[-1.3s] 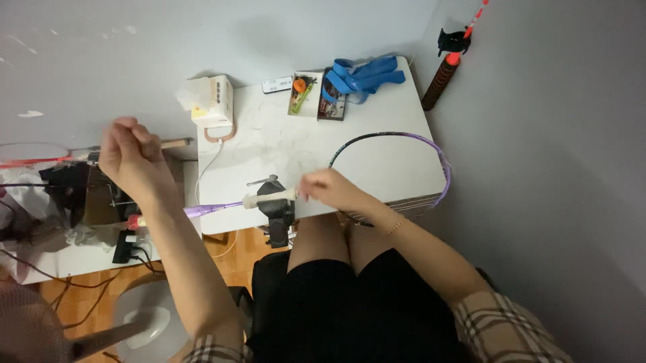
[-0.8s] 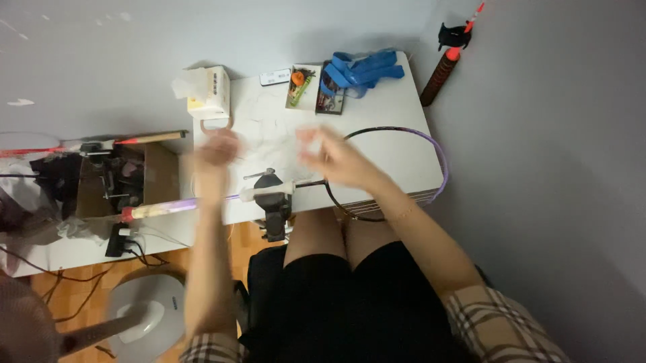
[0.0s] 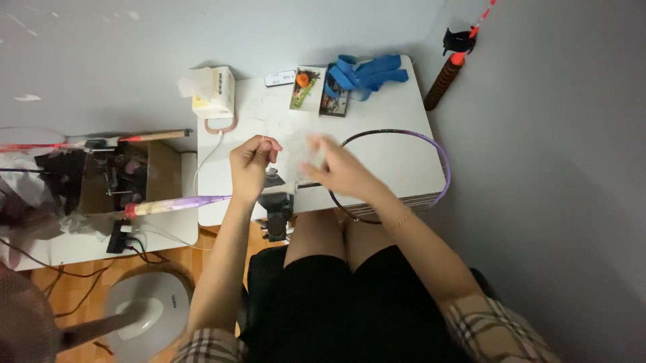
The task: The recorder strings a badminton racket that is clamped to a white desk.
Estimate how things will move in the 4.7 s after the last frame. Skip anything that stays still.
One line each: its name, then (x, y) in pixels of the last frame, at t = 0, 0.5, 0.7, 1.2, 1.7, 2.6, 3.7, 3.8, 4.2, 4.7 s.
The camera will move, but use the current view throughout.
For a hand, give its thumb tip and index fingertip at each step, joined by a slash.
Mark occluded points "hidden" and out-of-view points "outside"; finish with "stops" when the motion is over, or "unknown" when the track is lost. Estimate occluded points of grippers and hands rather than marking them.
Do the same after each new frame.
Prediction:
thin white racket string: (288, 149) (297, 151) (298, 161) (313, 188) (307, 149) (328, 149) (325, 159) (315, 148) (330, 157) (344, 189)
left hand: (269, 141)/(279, 149) (263, 122)/(276, 128) (250, 123)/(260, 124) (317, 169)/(321, 165) (293, 148)/(292, 144) (170, 41)/(185, 44) (311, 135)/(316, 134) (302, 127)/(307, 125) (320, 162)/(321, 160) (323, 176)/(323, 173)
right hand: (300, 166)/(304, 141) (314, 165)/(320, 148) (312, 186)/(301, 186) (303, 221)/(299, 223) (324, 140)/(321, 150) (344, 133)/(334, 149) (383, 232)/(379, 227) (380, 227)/(376, 220) (339, 163)/(330, 152) (361, 179)/(364, 175)

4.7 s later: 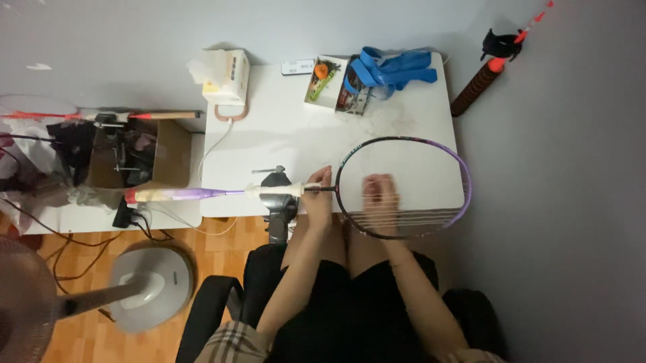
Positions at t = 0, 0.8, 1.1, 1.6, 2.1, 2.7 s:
thin white racket string: (348, 188) (315, 189) (324, 180) (325, 201) (328, 205) (331, 202)
left hand: (329, 172)/(329, 168) (312, 190)/(312, 186) (321, 168)/(321, 163) (318, 171)/(324, 166) (325, 172)/(330, 169) (338, 170)/(340, 170)
right hand: (368, 179)/(371, 176) (322, 179)/(320, 176) (320, 184)/(320, 177) (320, 220)/(317, 209) (339, 230)/(327, 229) (341, 228)/(327, 224)

